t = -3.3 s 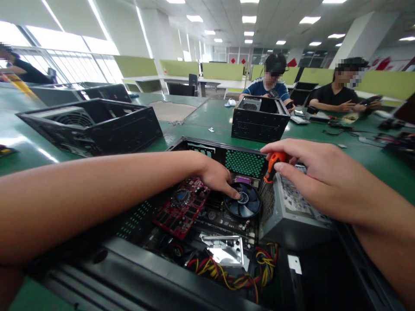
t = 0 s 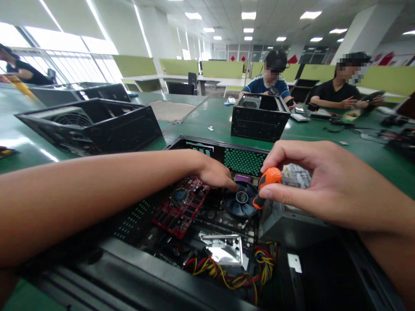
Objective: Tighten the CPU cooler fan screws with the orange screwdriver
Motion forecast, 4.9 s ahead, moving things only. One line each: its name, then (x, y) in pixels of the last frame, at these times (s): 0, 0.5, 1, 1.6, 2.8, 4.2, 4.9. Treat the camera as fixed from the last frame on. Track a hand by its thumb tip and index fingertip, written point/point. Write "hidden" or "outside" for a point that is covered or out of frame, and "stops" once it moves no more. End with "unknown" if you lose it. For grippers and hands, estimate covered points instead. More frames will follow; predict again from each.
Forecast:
orange and black screwdriver: (263, 193) (263, 192) (261, 191) (260, 178) (273, 165) stops
right hand: (260, 192)/(269, 188) (260, 189)/(268, 185) (261, 191)/(262, 186) (269, 168)/(253, 160) (281, 155)/(265, 147) (279, 157)/(260, 150) (279, 156)/(261, 146)

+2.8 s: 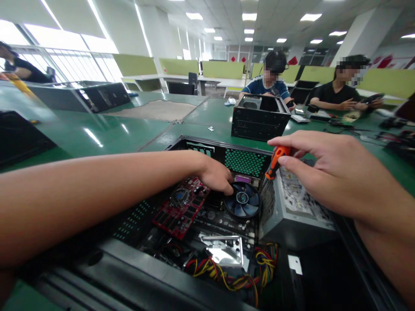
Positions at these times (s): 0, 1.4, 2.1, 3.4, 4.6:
orange and black screwdriver: (274, 166) (273, 167) (272, 166) (267, 170) (261, 191)
right hand: (283, 156)/(266, 148) (281, 158)/(262, 151) (281, 157)/(262, 147) (272, 167)/(257, 157) (271, 180)/(253, 172)

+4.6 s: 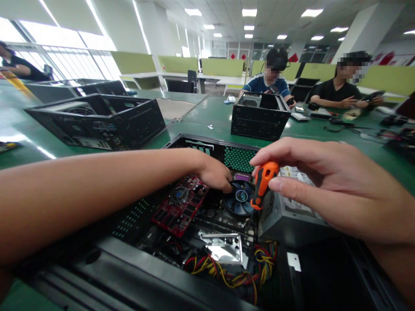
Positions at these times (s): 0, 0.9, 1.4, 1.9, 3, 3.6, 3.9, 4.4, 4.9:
orange and black screwdriver: (261, 189) (267, 192) (260, 188) (281, 150) (272, 163) (273, 164) (276, 162) (277, 152) (279, 151)
left hand: (231, 193)/(228, 193) (231, 192)/(229, 193) (230, 191)/(228, 192) (230, 188)/(226, 189) (228, 191)/(229, 188) (227, 192)/(229, 188) (229, 190)/(228, 187) (229, 188)/(227, 184) (227, 185)/(227, 184)
right hand: (271, 178)/(252, 170) (272, 187)/(271, 190) (270, 181)/(247, 171) (289, 142)/(274, 124) (274, 152)/(262, 143) (276, 154)/(264, 148) (273, 157)/(271, 156) (282, 150)/(261, 138) (284, 151)/(262, 135)

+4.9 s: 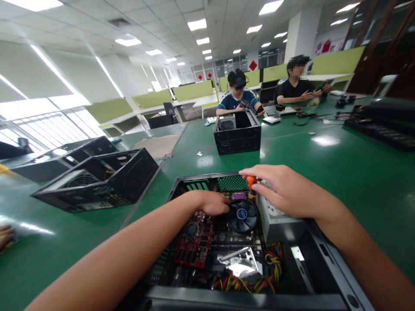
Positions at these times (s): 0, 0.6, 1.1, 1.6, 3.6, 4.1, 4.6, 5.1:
orange and black screwdriver: (252, 184) (249, 205) (251, 207) (252, 183) (253, 193) (251, 193) stops
black smartphone: hidden hidden hidden hidden (95, 295) (73, 233) (104, 204) (112, 202)
left hand: (229, 210)/(230, 207) (227, 209)/(229, 213) (227, 207)/(230, 210) (225, 207)/(227, 210) (97, 302)/(91, 295) (97, 229)/(56, 238) (127, 204)/(81, 201) (131, 204)/(89, 198)
right hand: (254, 184)/(238, 175) (250, 202)/(236, 197) (246, 219)/(242, 208) (254, 178)/(242, 172) (250, 190)/(246, 187) (248, 192)/(244, 189) (245, 193)/(242, 192) (246, 194)/(242, 193)

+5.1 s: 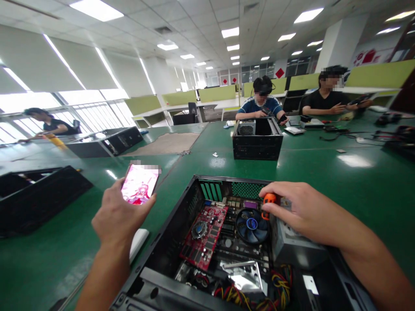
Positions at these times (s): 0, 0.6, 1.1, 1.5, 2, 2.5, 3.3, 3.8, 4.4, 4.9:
orange and black screwdriver: (267, 206) (268, 207) (269, 208) (269, 208) (270, 205) (269, 214) (265, 210) (261, 214) (270, 190) (267, 190)
black smartphone: (139, 186) (138, 187) (140, 191) (142, 192) (131, 214) (134, 240) hidden hidden hidden hidden
left hand: (154, 191)/(123, 179) (151, 192)/(120, 179) (156, 195)/(128, 182) (157, 195)/(132, 183) (144, 216)/(121, 208) (144, 234)/(134, 221) (243, 190)/(252, 178) (253, 197)/(258, 180) (247, 188)/(242, 181) (245, 189)/(241, 184)
right hand: (263, 204)/(259, 202) (264, 206)/(259, 204) (264, 207)/(259, 205) (264, 207)/(260, 206) (267, 203)/(261, 201) (268, 208)/(253, 199) (264, 205)/(250, 199) (264, 212)/(248, 203) (273, 187)/(260, 180) (271, 187)/(259, 179)

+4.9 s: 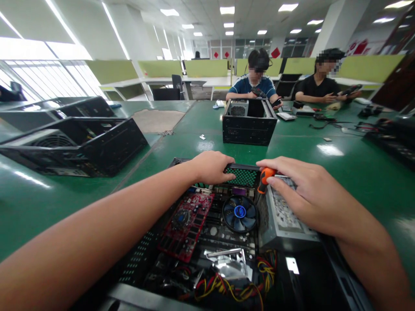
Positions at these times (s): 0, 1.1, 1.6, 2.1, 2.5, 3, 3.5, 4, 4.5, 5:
orange and black screwdriver: (264, 181) (265, 186) (267, 193) (261, 206) (257, 208) (256, 207) (256, 212) (264, 190) stops
left hand: (234, 178)/(230, 172) (233, 180)/(231, 173) (221, 219)/(208, 220) (214, 231)/(209, 212) (235, 206)/(234, 201) (231, 202)/(236, 203) stops
right hand: (270, 178)/(255, 168) (268, 182)/(257, 176) (273, 186)/(261, 177) (267, 201)/(254, 197) (264, 202)/(248, 197) (262, 202)/(247, 199) (258, 211)/(250, 209) (273, 185)/(259, 177) (272, 182)/(256, 177) (269, 184)/(255, 177)

